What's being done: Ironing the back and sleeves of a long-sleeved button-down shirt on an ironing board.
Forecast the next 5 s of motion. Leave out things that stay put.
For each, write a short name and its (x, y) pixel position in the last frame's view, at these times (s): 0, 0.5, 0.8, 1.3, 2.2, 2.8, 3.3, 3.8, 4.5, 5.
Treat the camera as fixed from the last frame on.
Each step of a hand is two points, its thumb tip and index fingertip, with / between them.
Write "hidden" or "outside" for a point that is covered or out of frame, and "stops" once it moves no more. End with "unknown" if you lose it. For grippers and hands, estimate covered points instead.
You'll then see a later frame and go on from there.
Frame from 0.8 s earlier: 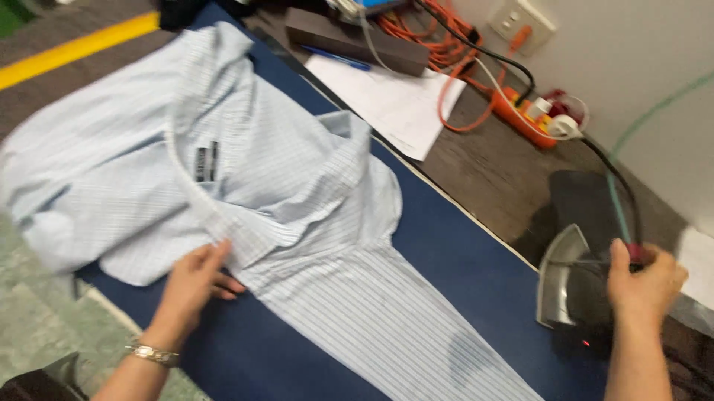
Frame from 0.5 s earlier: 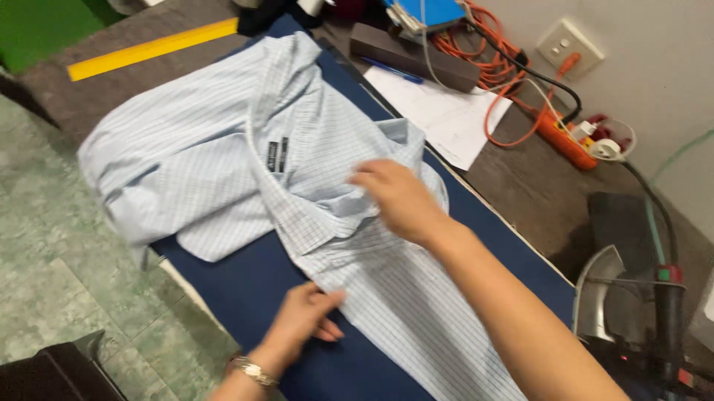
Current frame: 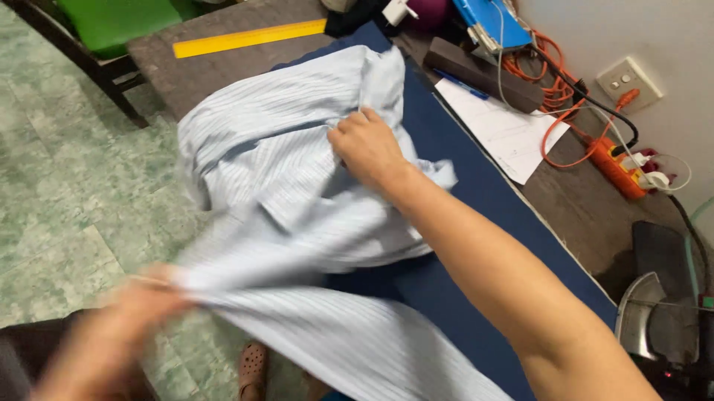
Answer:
light blue checked shirt: (307, 206) outside (201, 388) (281, 396) (396, 294) (396, 290) (390, 274) stops
left hand: (227, 327)/(241, 303) outside (121, 252)/(128, 263) (225, 271)/(215, 283) (466, 261)/(479, 250) (476, 263)/(469, 249) (468, 275)/(479, 272) (483, 335)/(501, 286) (487, 323)/(490, 284) (496, 318)/(501, 286)
right hand: (339, 146)/(336, 148) (215, 352)/(199, 366) outside outside (502, 369)/(509, 345) (511, 369)/(512, 353) (511, 363)/(508, 352) (500, 355)/(492, 340) (505, 360)/(504, 339) (508, 356)/(502, 339)

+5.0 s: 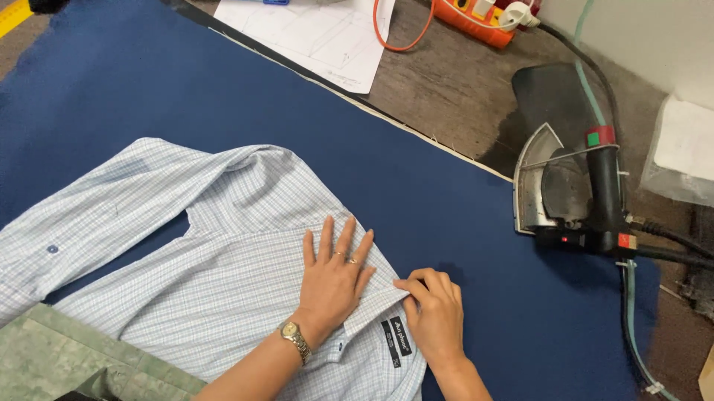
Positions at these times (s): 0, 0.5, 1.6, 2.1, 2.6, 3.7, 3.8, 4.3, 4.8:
light blue checked shirt: (240, 273) (225, 272) stops
steam iron with black handle: (571, 192) (571, 192) (470, 209) (388, 246) (403, 248) (379, 235) (413, 233) (563, 213) (562, 206)
left hand: (376, 269)/(371, 231) (376, 263)/(367, 223) (389, 327)/(387, 295) (405, 366)/(402, 375) (425, 370)/(416, 378) (300, 173)/(310, 184) (301, 174)/(311, 183) (305, 174)/(319, 186) (307, 194)/(306, 180)
right hand: (409, 296)/(395, 284) (603, 183)/(618, 174) (465, 196)/(480, 211) (367, 280)/(407, 252) (378, 266)/(407, 257) (351, 266)/(388, 245) (386, 242)/(419, 237) (576, 181)/(592, 195) (582, 165)/(593, 180)

